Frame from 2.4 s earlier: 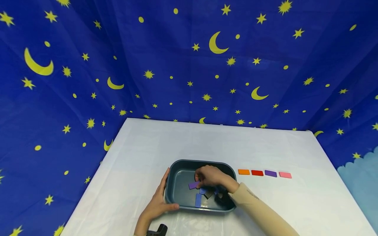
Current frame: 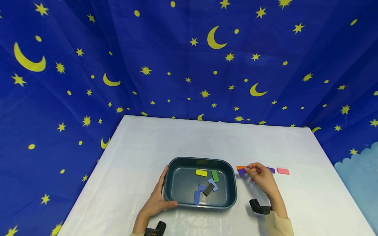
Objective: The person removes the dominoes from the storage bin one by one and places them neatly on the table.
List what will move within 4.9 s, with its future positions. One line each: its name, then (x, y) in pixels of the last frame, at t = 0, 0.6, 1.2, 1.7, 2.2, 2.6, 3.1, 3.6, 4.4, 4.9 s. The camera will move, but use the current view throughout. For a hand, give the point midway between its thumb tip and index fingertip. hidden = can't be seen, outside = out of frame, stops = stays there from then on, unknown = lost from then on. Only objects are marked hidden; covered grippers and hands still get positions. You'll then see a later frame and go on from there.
purple domino: (242, 171) (242, 178) stops
right hand: (245, 169) (245, 178) (247, 179) (249, 176) (233, 163) (210, 167) (202, 175) (203, 176) (198, 178) (201, 179)

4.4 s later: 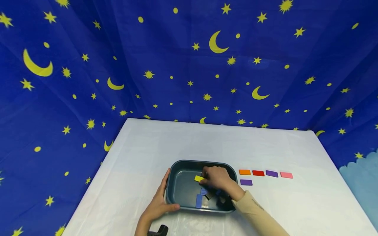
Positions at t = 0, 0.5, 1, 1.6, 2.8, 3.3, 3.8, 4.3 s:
yellow domino: (200, 179) (200, 180) (200, 181) (200, 182) (216, 171) (250, 168) (258, 179) (259, 181)
right hand: (201, 181) (203, 182) (203, 183) (202, 184) (218, 168) (253, 165) (262, 175) (263, 179)

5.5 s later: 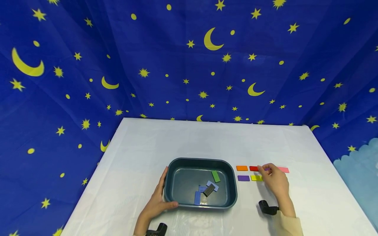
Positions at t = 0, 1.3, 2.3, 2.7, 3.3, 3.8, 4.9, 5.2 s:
blue domino: (197, 198) (197, 198) (191, 188) (191, 187) (191, 187) (190, 186) (188, 180) (192, 174)
right hand: (259, 169) (195, 189) (194, 183) (192, 182) (191, 185) (192, 184) (192, 180) (195, 174)

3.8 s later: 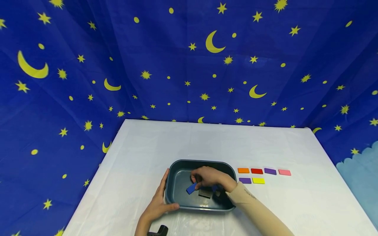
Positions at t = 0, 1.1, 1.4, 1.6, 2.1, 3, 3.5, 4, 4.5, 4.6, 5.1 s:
blue domino: (191, 188) (190, 182) (194, 176) (197, 173) (232, 160) (272, 179) stops
right hand: (194, 186) (194, 182) (196, 176) (199, 172) (235, 157) (276, 176) (277, 179) (278, 180) (278, 179) (278, 180) (262, 166)

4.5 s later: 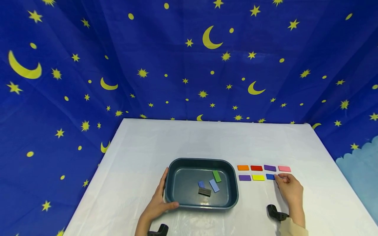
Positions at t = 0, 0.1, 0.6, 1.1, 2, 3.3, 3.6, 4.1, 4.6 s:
black domino: (204, 191) (204, 191) (204, 191) (204, 191) (201, 188) (198, 181) (197, 179) (200, 178) (205, 170)
right hand: (278, 176) (278, 177) (261, 164) (214, 171) (203, 188) (202, 181) (199, 178) (198, 175) (205, 169)

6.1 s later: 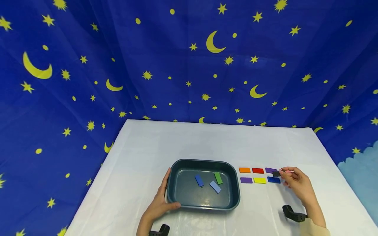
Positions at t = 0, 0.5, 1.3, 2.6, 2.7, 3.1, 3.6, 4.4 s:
black domino: (277, 174) (286, 181) stops
right hand: (280, 171) (290, 178) (290, 179) (222, 170) (214, 171) (198, 179) (197, 180) (199, 184)

